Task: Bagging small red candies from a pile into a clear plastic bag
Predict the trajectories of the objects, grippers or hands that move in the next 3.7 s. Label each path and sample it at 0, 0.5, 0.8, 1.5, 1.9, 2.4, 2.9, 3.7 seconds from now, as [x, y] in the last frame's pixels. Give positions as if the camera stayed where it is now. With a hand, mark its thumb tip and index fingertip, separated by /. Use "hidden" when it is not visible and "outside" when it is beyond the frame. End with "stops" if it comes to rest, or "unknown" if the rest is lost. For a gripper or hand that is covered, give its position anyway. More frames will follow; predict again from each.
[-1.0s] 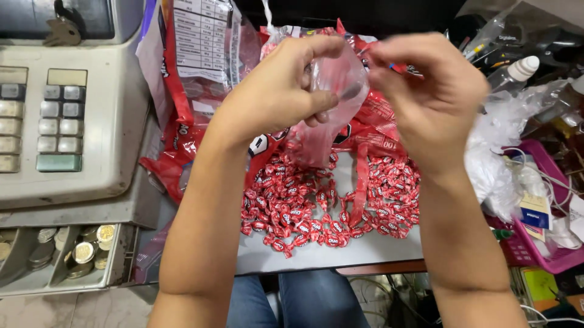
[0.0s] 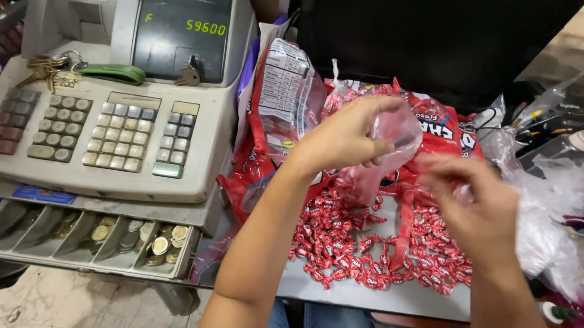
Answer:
left hand: [399, 145]/[403, 105] [383, 141]/[396, 101] [377, 137]/[392, 98] [376, 141]/[395, 101] [380, 140]/[397, 100] [394, 142]/[398, 101] [374, 133]/[396, 101] [369, 130]/[397, 104]
right hand: [423, 178]/[430, 171] [372, 222]/[372, 208] [381, 222]/[372, 211] [442, 134]/[439, 136] [382, 211]/[374, 202] [415, 152]/[417, 151] [373, 227]/[362, 215] [397, 139]/[393, 135]

